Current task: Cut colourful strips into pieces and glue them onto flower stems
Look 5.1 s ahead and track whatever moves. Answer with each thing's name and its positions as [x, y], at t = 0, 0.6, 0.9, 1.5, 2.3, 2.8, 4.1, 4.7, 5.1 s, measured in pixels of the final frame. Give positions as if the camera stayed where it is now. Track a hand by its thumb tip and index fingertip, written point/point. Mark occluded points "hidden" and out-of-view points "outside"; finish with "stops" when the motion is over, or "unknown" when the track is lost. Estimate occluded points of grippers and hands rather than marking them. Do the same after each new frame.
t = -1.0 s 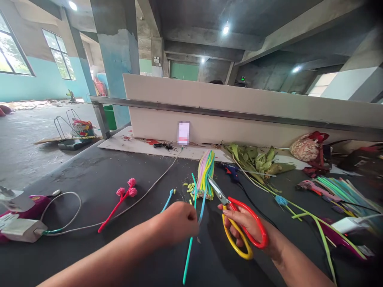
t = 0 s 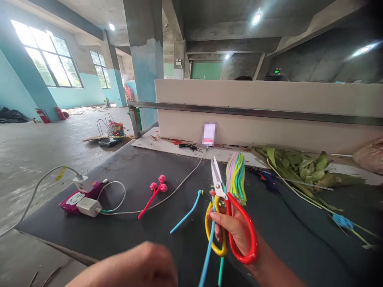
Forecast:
red and yellow handled scissors: [226, 212] [233, 209] [223, 208] [228, 208] [229, 212] [231, 212] [234, 233] [228, 235] [230, 235]
long blue pipe cleaner strip: [210, 244] [222, 241] [214, 234] [219, 231] [221, 231] [207, 227] [175, 233] stops
left hand: [174, 274]/[178, 285] [195, 200]/[187, 200] [169, 185]/[169, 184] [167, 184]/[167, 183] [200, 199]/[201, 202] [203, 184]/[201, 187] [201, 201]/[197, 202] stops
right hand: [211, 211]/[211, 192] [219, 209]/[219, 195] [211, 206]/[210, 193] [216, 207]/[214, 193] [217, 213]/[216, 221] [220, 207]/[215, 218] [226, 224]/[228, 245] [217, 235]/[228, 243] [218, 232]/[230, 244]

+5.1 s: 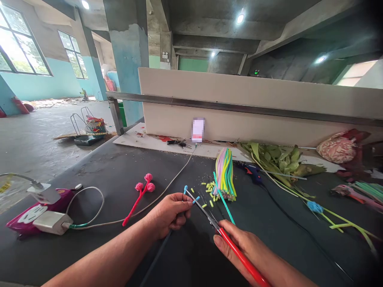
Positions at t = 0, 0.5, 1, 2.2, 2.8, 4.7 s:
red and yellow handled scissors: [224, 235] [223, 236] [223, 238] [227, 235] [227, 234] [237, 240]
left hand: [195, 202]/[190, 204] [194, 201]/[189, 203] [195, 203]/[190, 205] [196, 205]/[191, 207] [197, 205]/[192, 208] [198, 210]/[194, 212]
right hand: [212, 234]/[223, 245] [214, 235]/[219, 241] [214, 237]/[218, 243] [216, 230]/[224, 246] [213, 227]/[226, 247] [226, 229]/[234, 263]

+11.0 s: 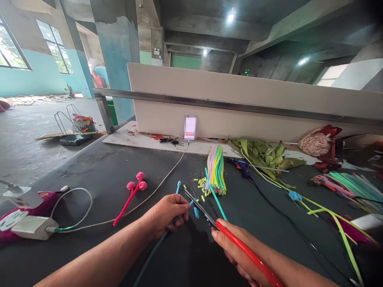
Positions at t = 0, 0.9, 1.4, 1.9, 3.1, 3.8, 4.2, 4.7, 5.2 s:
red and yellow handled scissors: [225, 232] [227, 232] [223, 234] [216, 237] [220, 237] [220, 236] [222, 235] [230, 236] [227, 237]
right hand: [211, 227]/[217, 242] [212, 225]/[209, 228] [209, 233]/[213, 241] [212, 238]/[215, 246] [212, 236]/[221, 247] [210, 235]/[216, 246] [211, 235]/[222, 248] [216, 228]/[213, 234] unknown

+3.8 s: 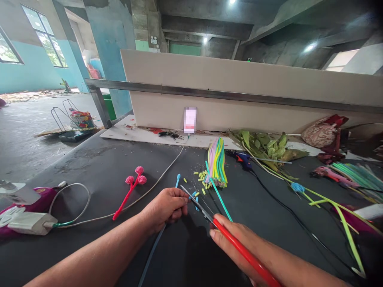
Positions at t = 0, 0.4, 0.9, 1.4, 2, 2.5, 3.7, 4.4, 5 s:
red and yellow handled scissors: [222, 229] [223, 228] [232, 228] [229, 230] [225, 232] [224, 231] [228, 231] [223, 233] [221, 230]
long blue pipe cleaner strip: [162, 232] [162, 232] [163, 233] [163, 230] [165, 228] [164, 228] [164, 226] stops
right hand: [212, 228]/[217, 238] [213, 228]/[224, 240] [217, 221]/[214, 226] unknown

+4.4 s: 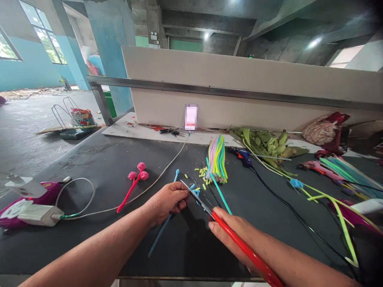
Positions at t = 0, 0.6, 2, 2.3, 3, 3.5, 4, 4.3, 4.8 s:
long blue pipe cleaner strip: [168, 218] [168, 218] [171, 216] [170, 215] [172, 213] [174, 210] [177, 205] stops

